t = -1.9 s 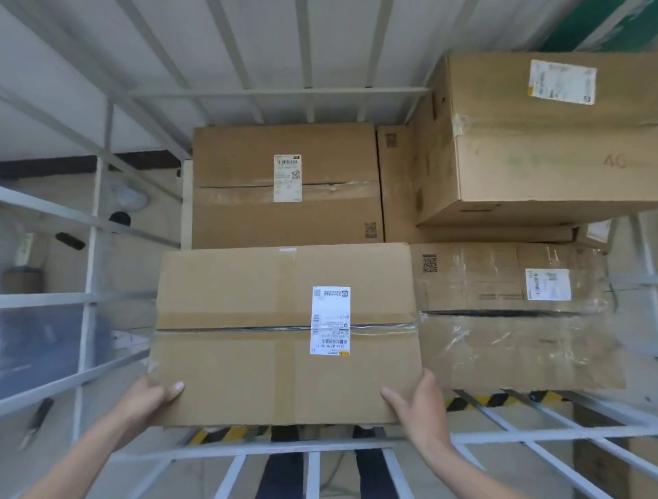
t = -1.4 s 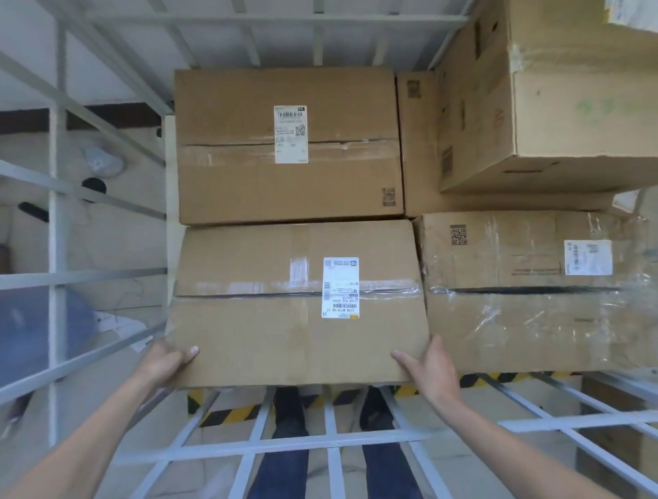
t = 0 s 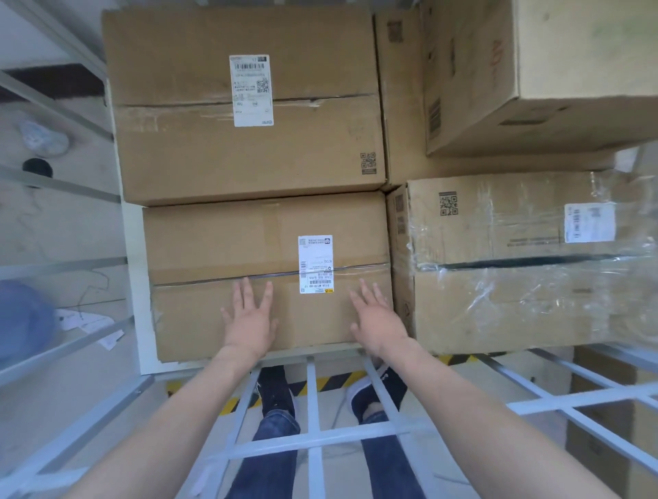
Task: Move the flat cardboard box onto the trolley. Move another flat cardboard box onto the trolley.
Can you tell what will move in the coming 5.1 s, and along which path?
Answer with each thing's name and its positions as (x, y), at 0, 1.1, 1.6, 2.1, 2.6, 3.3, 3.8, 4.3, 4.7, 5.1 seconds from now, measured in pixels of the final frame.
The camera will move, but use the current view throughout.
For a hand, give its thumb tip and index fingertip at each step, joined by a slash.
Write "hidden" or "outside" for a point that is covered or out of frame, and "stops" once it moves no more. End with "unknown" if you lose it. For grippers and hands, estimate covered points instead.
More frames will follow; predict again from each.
flat creased cardboard box with red-stamped label: hidden (657, 409) (657, 409) (657, 409) (657, 409) (657, 409) (657, 409) (639, 430) outside outside
left hand: (274, 317)/(266, 280) (458, 331)/(474, 281) (527, 331)/(539, 279) outside unknown
right hand: (359, 322)/(351, 285) (605, 326)/(575, 272) (648, 317)/(618, 257) unknown

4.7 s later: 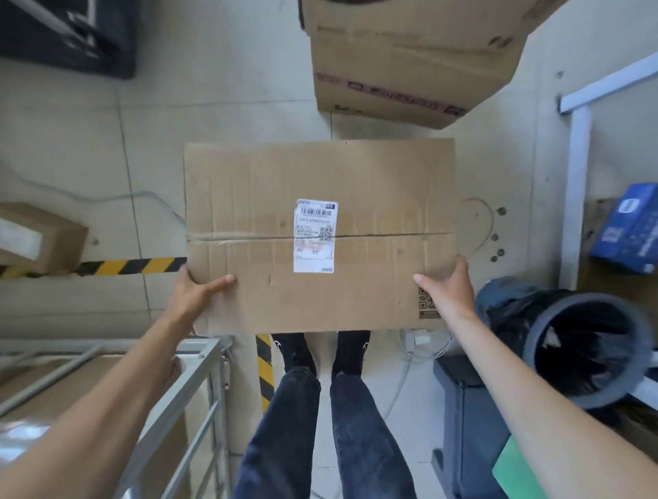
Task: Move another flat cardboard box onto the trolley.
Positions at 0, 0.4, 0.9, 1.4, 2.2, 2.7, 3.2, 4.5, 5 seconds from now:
flat creased cardboard box with red-stamped label: (322, 238) (235, 247) hidden hidden outside outside outside outside outside
left hand: (234, 277)/(206, 266) outside unknown
right hand: (415, 276)/(453, 257) outside unknown

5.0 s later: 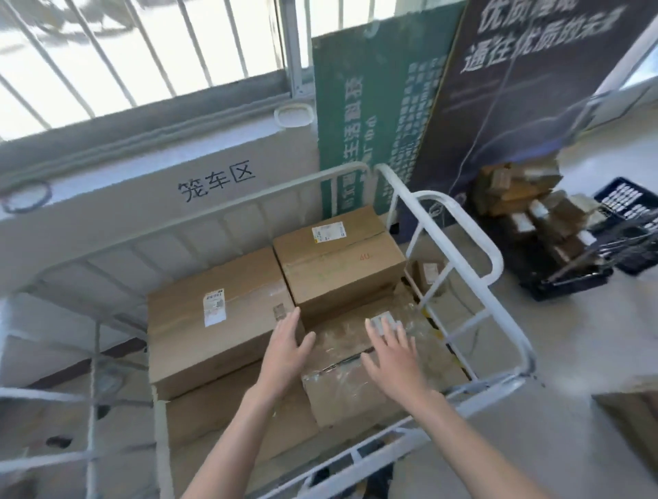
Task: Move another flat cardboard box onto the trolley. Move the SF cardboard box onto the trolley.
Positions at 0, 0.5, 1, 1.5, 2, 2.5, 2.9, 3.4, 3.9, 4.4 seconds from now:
SF cardboard box: hidden outside outside outside outside outside outside outside outside (500, 343)
left hand: (312, 331)/(295, 305) (518, 389)/(505, 346) outside outside outside outside outside outside outside (555, 409)/(489, 407)
right hand: (363, 349)/(369, 316) (532, 406)/(559, 370) outside outside outside outside outside outside outside (612, 326)/(589, 295)

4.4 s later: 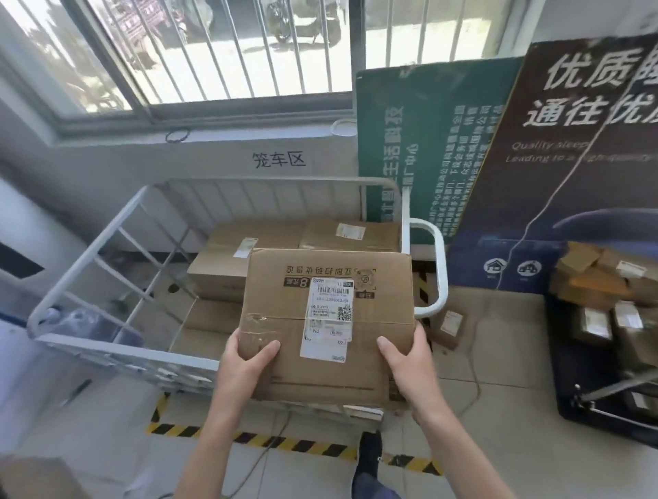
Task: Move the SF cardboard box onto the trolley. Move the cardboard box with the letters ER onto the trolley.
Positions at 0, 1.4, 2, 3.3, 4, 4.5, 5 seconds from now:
SF cardboard box: (328, 322) (317, 322) (314, 309) hidden hidden hidden hidden
left hand: (278, 342)/(254, 325) (287, 320)/(280, 313) (286, 308)/(277, 302) outside outside outside outside
right hand: (381, 335)/(399, 316) (337, 319)/(353, 317) (335, 308)/(351, 304) outside outside outside outside

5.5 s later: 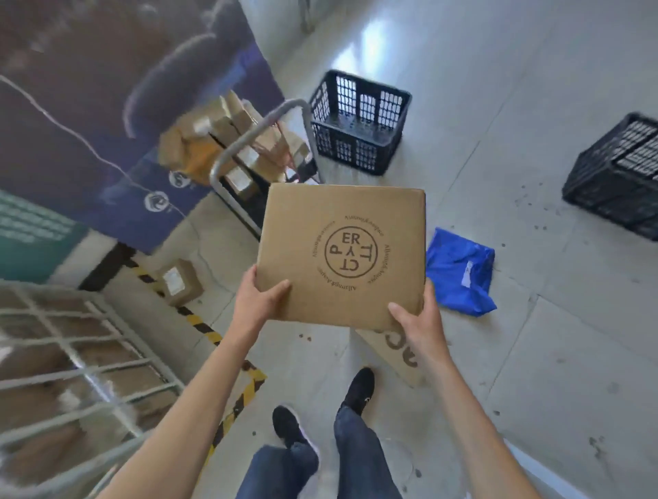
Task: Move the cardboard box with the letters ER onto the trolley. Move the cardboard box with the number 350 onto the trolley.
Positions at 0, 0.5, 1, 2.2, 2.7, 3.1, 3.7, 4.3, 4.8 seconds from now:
cardboard box with round ER letter logo: (344, 254) outside outside outside outside outside stops
cardboard shoe box marked 350: (396, 352) (396, 352) (396, 352) (396, 352) (396, 352) (396, 352) (396, 352) (396, 352) (400, 332)
left hand: (289, 279)/(265, 264) outside outside outside outside outside (293, 478)/(304, 427) (370, 350)/(373, 333) (373, 327)/(362, 311)
right hand: (389, 305)/(417, 277) outside outside outside outside outside outside (413, 405)/(428, 396) (415, 368)/(433, 372)

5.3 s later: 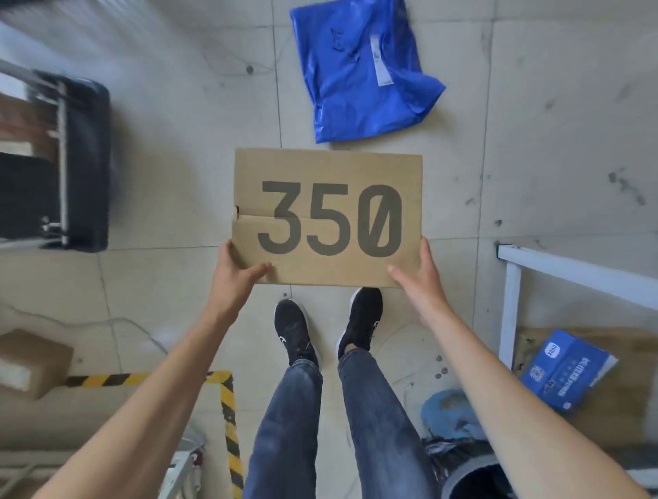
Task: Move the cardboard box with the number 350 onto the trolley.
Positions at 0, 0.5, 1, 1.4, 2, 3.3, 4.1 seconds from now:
cardboard shoe box marked 350: (328, 218) hidden hidden hidden hidden outside outside

